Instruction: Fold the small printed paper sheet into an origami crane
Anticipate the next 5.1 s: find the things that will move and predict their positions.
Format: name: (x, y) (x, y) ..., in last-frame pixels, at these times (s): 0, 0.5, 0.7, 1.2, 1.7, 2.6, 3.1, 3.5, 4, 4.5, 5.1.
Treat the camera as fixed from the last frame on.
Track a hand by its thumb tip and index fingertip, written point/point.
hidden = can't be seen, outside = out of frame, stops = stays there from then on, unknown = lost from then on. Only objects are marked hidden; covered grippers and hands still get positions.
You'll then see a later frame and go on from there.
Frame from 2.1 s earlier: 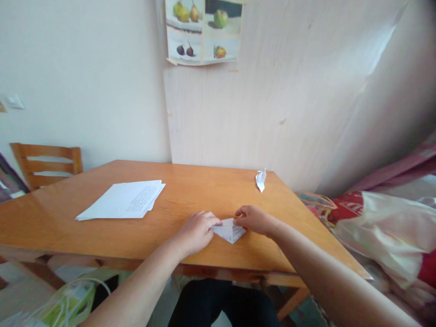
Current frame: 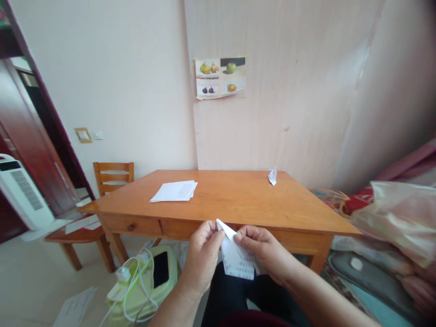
small folded printed paper: (236, 253) (236, 258) (236, 258) (236, 258) (234, 259) (234, 252) (237, 255) (238, 260) (241, 260) (242, 268) (245, 273)
left hand: (227, 231)/(226, 234) (228, 230)/(225, 233) (228, 230)/(226, 234) (228, 230)/(227, 233) (229, 229)/(228, 233) (230, 231)/(232, 223) (235, 233)/(236, 226) (233, 233)/(235, 233) stops
right hand: (237, 236)/(241, 247) (238, 239)/(244, 251) (239, 240)/(243, 252) (241, 241)/(245, 252) (240, 242)/(245, 254) (233, 238)/(236, 233) (238, 233)/(238, 236) (237, 237)/(236, 239) (235, 234)/(238, 242) (234, 237)/(238, 243) (236, 238)/(240, 246)

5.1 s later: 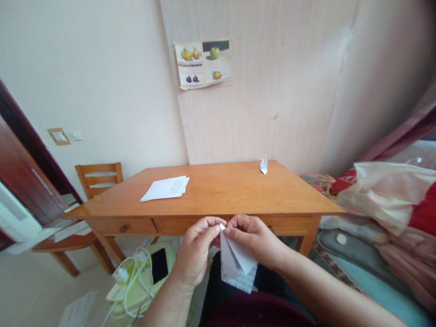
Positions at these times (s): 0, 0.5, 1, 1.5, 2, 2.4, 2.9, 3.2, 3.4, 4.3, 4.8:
small folded printed paper: (236, 262) (239, 265) (241, 266) (236, 253) (234, 249) (227, 241) (226, 237) (226, 237) (226, 235) (232, 221) (243, 205)
left hand: (221, 226)/(225, 226) (219, 227)/(222, 226) (223, 226)/(224, 233) (219, 219)/(218, 227) (223, 222)/(221, 229) (215, 217)/(212, 226) (212, 215)/(211, 225) (213, 214)/(211, 223) (209, 210)/(209, 214) (229, 212)/(227, 221) (237, 202)/(235, 199)
right hand: (226, 229)/(231, 237) (226, 231)/(232, 239) (226, 231)/(233, 238) (228, 231)/(235, 239) (227, 228)/(235, 237) (232, 230)/(240, 242) (231, 238)/(228, 239) (228, 238)/(226, 238) (229, 237)/(226, 238) (242, 218)/(242, 213) (253, 206)/(252, 205)

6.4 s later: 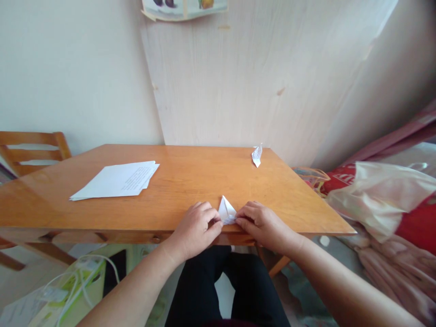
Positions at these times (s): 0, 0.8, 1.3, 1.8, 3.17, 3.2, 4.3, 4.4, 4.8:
left hand: (221, 222)/(218, 228) (219, 220)/(212, 228) (217, 219)/(213, 227) (217, 219)/(213, 226) (217, 222)/(231, 221) stops
right hand: (239, 220)/(239, 225) (238, 217)/(240, 222) (238, 216)/(241, 222) (239, 217)/(242, 222) (243, 219)/(241, 221) (243, 219)/(241, 221) (230, 238)/(225, 232) (232, 237)/(228, 234) (236, 234)/(231, 232)

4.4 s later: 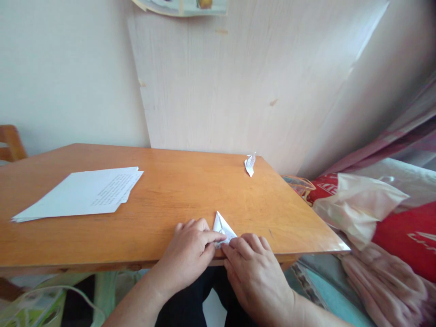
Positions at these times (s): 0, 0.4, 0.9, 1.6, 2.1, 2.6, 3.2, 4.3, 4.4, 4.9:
small folded printed paper: (223, 232) (223, 231) (224, 234) (223, 231) (223, 231) (224, 232) (223, 233) (222, 239) (221, 242) (231, 316)
left hand: (213, 243)/(226, 240) (213, 242)/(226, 239) (215, 242)/(226, 240) (215, 241)/(226, 239) (224, 243)/(226, 239) (217, 243)/(228, 240) (213, 243)/(228, 241) (216, 262)/(227, 250) (217, 262)/(227, 255) (231, 314)/(233, 312)
right hand: (229, 264)/(224, 259) (234, 259)/(228, 256) (246, 256)/(239, 252) (234, 261)/(224, 252) (233, 259)/(227, 256) (234, 257)/(226, 250) (236, 257)/(225, 250) (236, 267)/(229, 255) (237, 269)/(230, 252) (249, 307)/(243, 296)

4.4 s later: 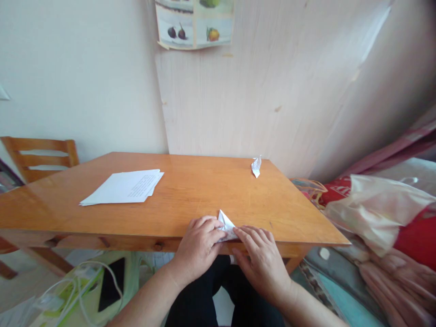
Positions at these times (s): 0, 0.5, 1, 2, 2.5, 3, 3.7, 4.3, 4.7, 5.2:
small folded printed paper: (225, 227) (228, 267) outside outside (224, 323) (232, 322) (236, 280) (220, 261) (229, 275) (225, 271)
left hand: (222, 243)/(231, 238) (227, 262)/(230, 266) (230, 299)/(228, 306) (229, 295)/(222, 302) (220, 288)/(218, 287) (222, 293)/(222, 291) (232, 304)/(242, 278) (219, 284)/(226, 257) (227, 301)/(234, 275) (233, 282)/(234, 261)
right hand: (238, 250)/(232, 235) (241, 264)/(238, 257) (241, 301)/(244, 314) (238, 304)/(233, 303) (241, 297)/(232, 291) (238, 295)/(236, 302) (252, 270)/(256, 277) (251, 275)/(246, 245) (254, 273)/(243, 271) (240, 283)/(234, 273)

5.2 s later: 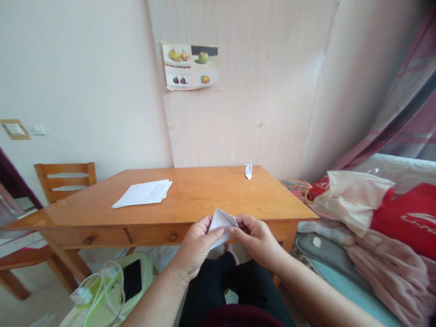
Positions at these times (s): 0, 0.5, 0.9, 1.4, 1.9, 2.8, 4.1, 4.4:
small folded printed paper: (222, 226) (229, 203) (229, 209) stops
left hand: (226, 228)/(228, 223) (222, 203)/(225, 198) (218, 211)/(225, 209) (222, 222)/(225, 221) (223, 222)/(223, 222) (221, 215)/(221, 219) (223, 217)/(231, 215) (223, 217)/(232, 217)
right hand: (231, 229)/(229, 229) (238, 205)/(232, 203) (236, 212)/(233, 211) (239, 223)/(235, 221) (239, 221)/(237, 223) (237, 215)/(242, 219) stops

